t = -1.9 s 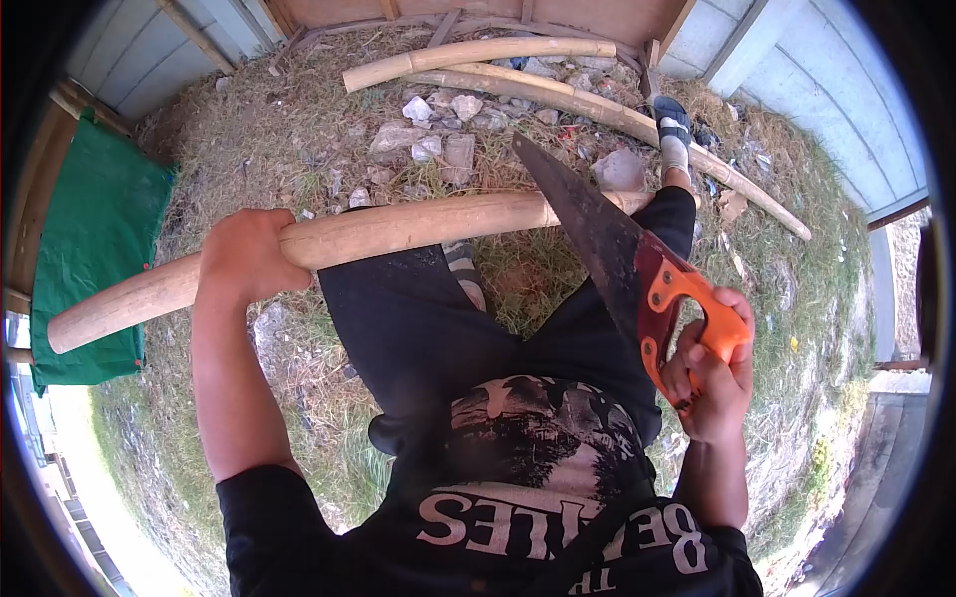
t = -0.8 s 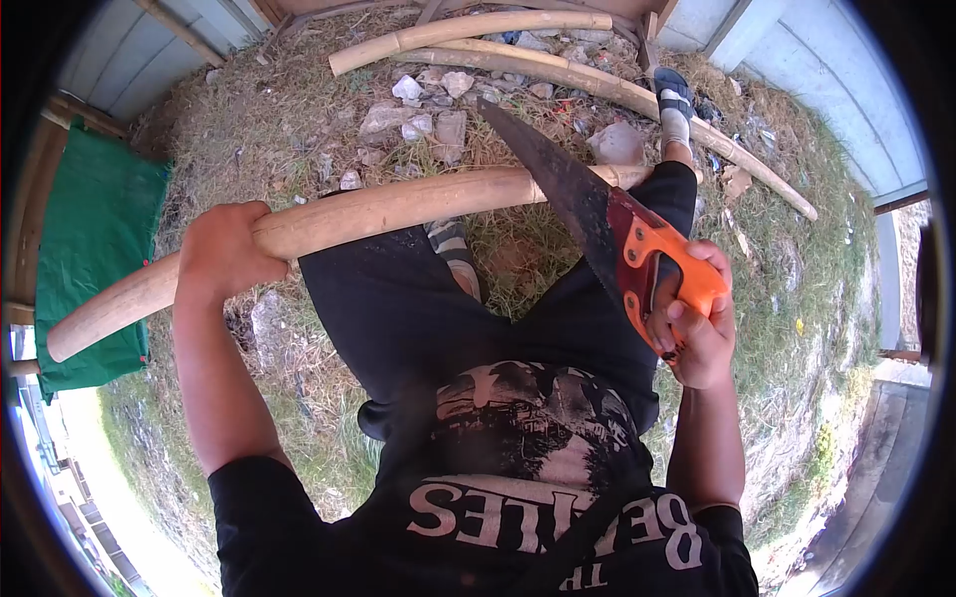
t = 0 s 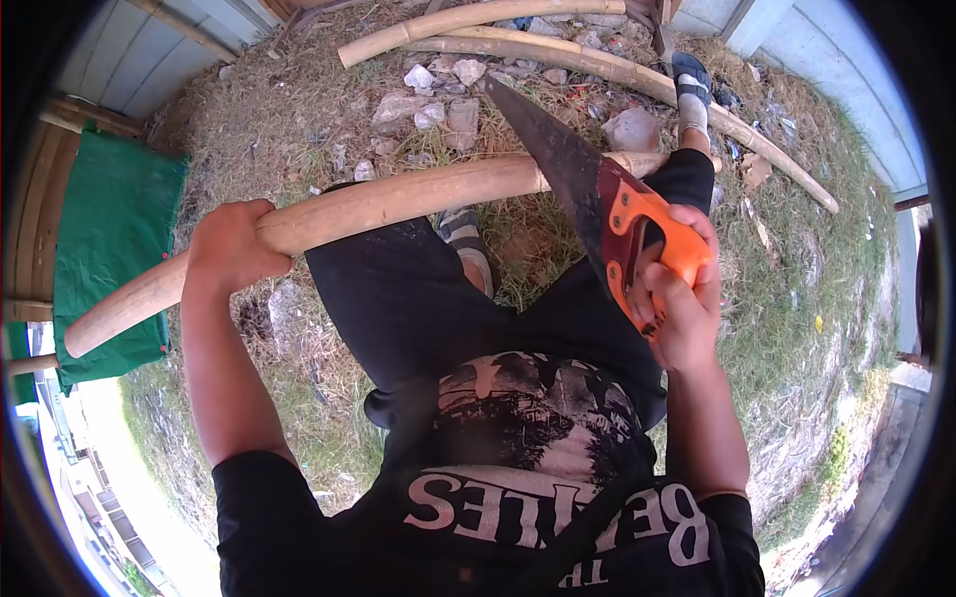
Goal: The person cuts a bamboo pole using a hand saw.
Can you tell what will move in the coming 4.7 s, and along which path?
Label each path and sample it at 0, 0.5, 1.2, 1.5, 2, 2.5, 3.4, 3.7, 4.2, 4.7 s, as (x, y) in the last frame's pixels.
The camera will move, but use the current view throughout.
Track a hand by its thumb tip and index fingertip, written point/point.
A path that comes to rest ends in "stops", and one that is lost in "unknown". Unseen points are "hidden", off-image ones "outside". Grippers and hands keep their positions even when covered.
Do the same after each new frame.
hand saw with orange handle: (592, 199) (603, 206) (585, 165) (587, 148) (609, 99) (614, 184) (570, 168) (552, 142) (540, 135) (537, 173)
long bamboo pole: (381, 201) (380, 201) (384, 204) (382, 199) (402, 170) (400, 172) (380, 179) (381, 185) stops
left hand: (282, 268)/(274, 225) (281, 268)/(271, 223) (277, 259)/(289, 205) (267, 261)/(288, 212) (270, 225)/(292, 185) (268, 226)/(288, 187) (267, 236)/(286, 193) (271, 245)/(286, 201) (274, 248)/(285, 203) (276, 252)/(289, 204)
right hand: (653, 267)/(673, 207) (669, 260)/(687, 194) (656, 199)/(660, 148) (643, 175)/(651, 125) (686, 185)/(686, 118) (689, 291)/(706, 227) (619, 257)/(639, 191) (586, 206)/(603, 149) (573, 179)/(585, 126) (516, 279)/(525, 219)

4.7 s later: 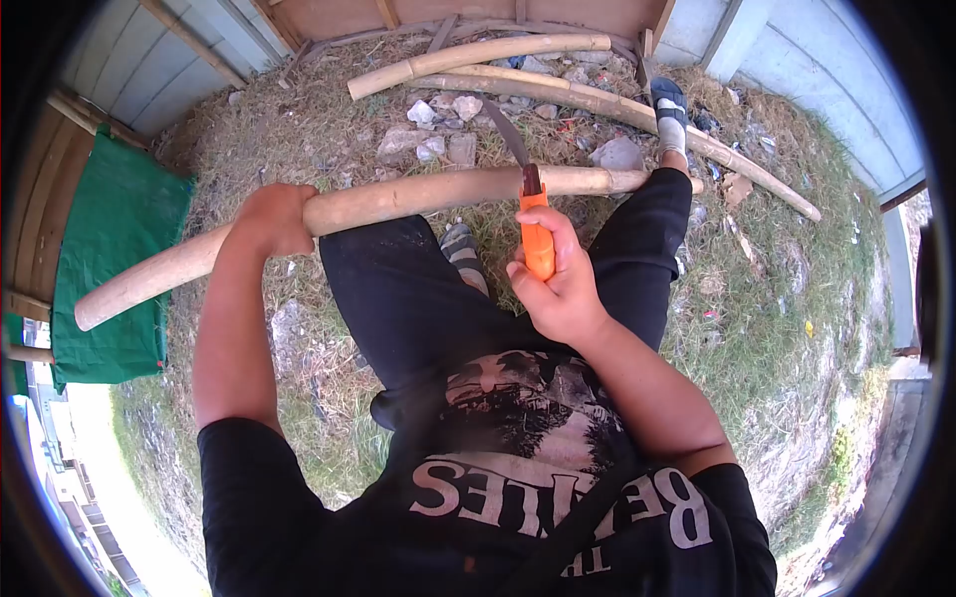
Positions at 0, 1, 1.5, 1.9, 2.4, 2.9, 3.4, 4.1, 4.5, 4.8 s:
hand saw with orange handle: (530, 179) (562, 187) (593, 143) (558, 152) (550, 167) (558, 172) (563, 192) (544, 150) (550, 172) (553, 174)
long bamboo pole: (391, 199) (389, 203) (423, 201) (428, 201) (419, 201) (410, 200) (403, 200) (409, 200) (405, 202) (399, 203)
left hand: (300, 250)/(313, 210) (297, 245)/(312, 210) (311, 243)/(322, 204) (363, 182)/(333, 195) (363, 180)/(329, 201) (363, 181)/(327, 203) (367, 179)/(328, 205) (456, 217)/(445, 192) stops
right hand: (515, 270)/(521, 215) (610, 243)/(615, 244) (631, 211)/(640, 216) (583, 230)/(595, 223) (578, 253)/(589, 241) (584, 244)/(594, 235) (593, 279)/(604, 265) (576, 218)/(585, 212) (583, 252)/(589, 238) (589, 247)/(596, 235)

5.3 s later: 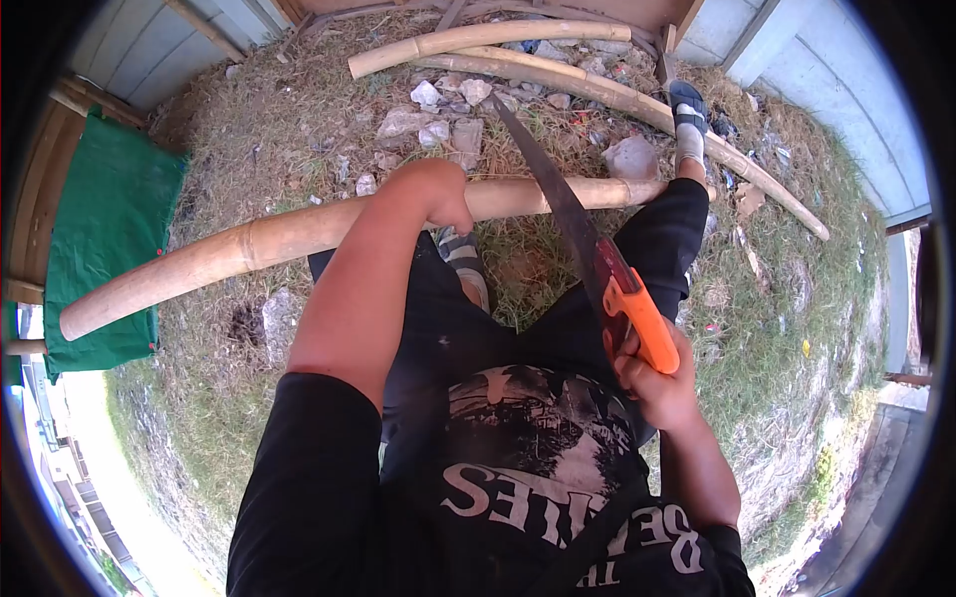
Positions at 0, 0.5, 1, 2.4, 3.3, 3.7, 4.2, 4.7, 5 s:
hand saw with orange handle: (589, 254) (591, 249) (580, 245) (568, 204) (566, 199) (565, 214) (578, 226) (608, 264) (610, 256)
right hand: (623, 358)/(629, 350) (629, 367)/(639, 355) (602, 355)/(615, 338) (598, 308)/(608, 297) (593, 277)/(604, 271) (592, 311)/(601, 296) (612, 338)/(618, 324) (637, 375)/(647, 360) (657, 349)/(664, 337)

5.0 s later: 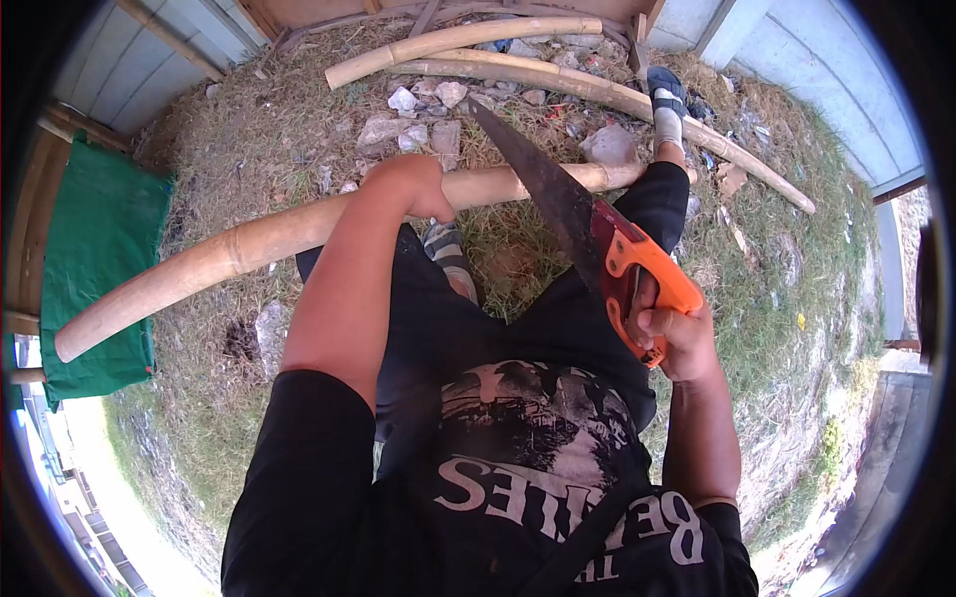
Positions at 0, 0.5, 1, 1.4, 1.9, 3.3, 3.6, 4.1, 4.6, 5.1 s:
hand saw with orange handle: (586, 231) (601, 257) (679, 170) (608, 167) (658, 195) (558, 213) (568, 235) (574, 238) (561, 211) (554, 201)
long bamboo pole: (373, 206) (377, 210) (418, 199) (429, 202) (422, 205) (390, 198) (391, 196) (381, 203) stops
left hand: (439, 223)/(426, 198) (439, 228)/(429, 199) (454, 218)/(438, 183) (324, 215)/(294, 167) (281, 275)/(297, 218) (296, 252)/(285, 221) (298, 250)/(288, 220) (276, 258)/(284, 216) (278, 254)/(290, 217) (280, 260)/(290, 222)
right hand: (642, 319)/(648, 307) (659, 382)/(666, 361) (748, 286)/(739, 276) (651, 272)/(656, 255) (677, 303)/(682, 294) (616, 312)/(619, 302) (617, 335)/(623, 322) (630, 336)/(635, 326) (617, 304)/(621, 296) (605, 288)/(609, 276)

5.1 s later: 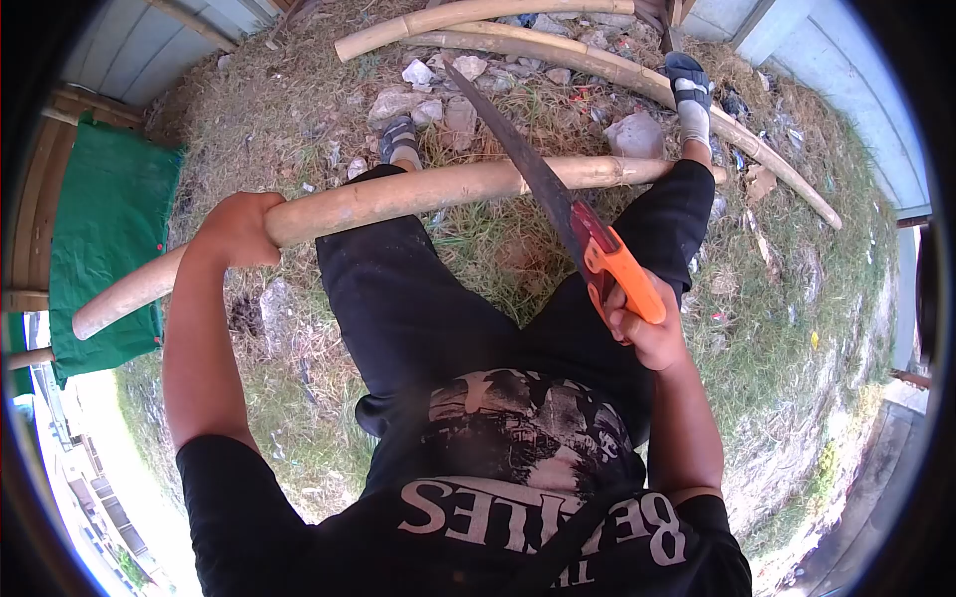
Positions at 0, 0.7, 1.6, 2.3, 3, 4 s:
hand saw with orange handle: (565, 212) (571, 214) (584, 216) (554, 199) (543, 181) (577, 231)
right hand: (612, 318)/(618, 304) (622, 323)/(626, 317) (633, 321)/(639, 312) (603, 314)/(609, 301) (595, 272)/(598, 265) (628, 330)/(632, 320)

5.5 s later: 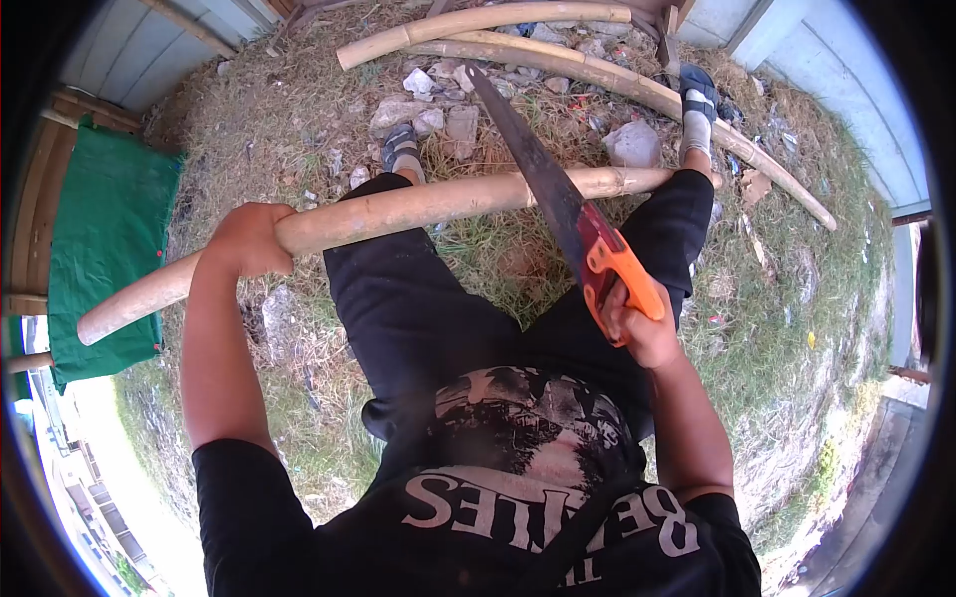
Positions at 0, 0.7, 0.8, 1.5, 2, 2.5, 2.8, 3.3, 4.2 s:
hand saw with orange handle: (571, 216) (568, 203) (550, 184) (559, 210) (542, 190) (560, 186) (611, 175) (574, 212) (573, 203)
left hand: (282, 268)/(295, 226) (283, 267)/(294, 226) (284, 269)/(294, 226) (284, 271)/(292, 229) (284, 276)/(292, 233) (278, 261)/(291, 218) (285, 251)/(300, 206) (285, 250)/(307, 211) (288, 256)/(307, 213)
right hand: (620, 322)/(621, 312) (621, 292)/(621, 283) (596, 270)/(599, 263) (606, 311)/(611, 300) (576, 285)/(580, 279) (610, 268)/(612, 259) (656, 289)/(661, 276) (625, 314)/(628, 300) (624, 291)/(625, 282)

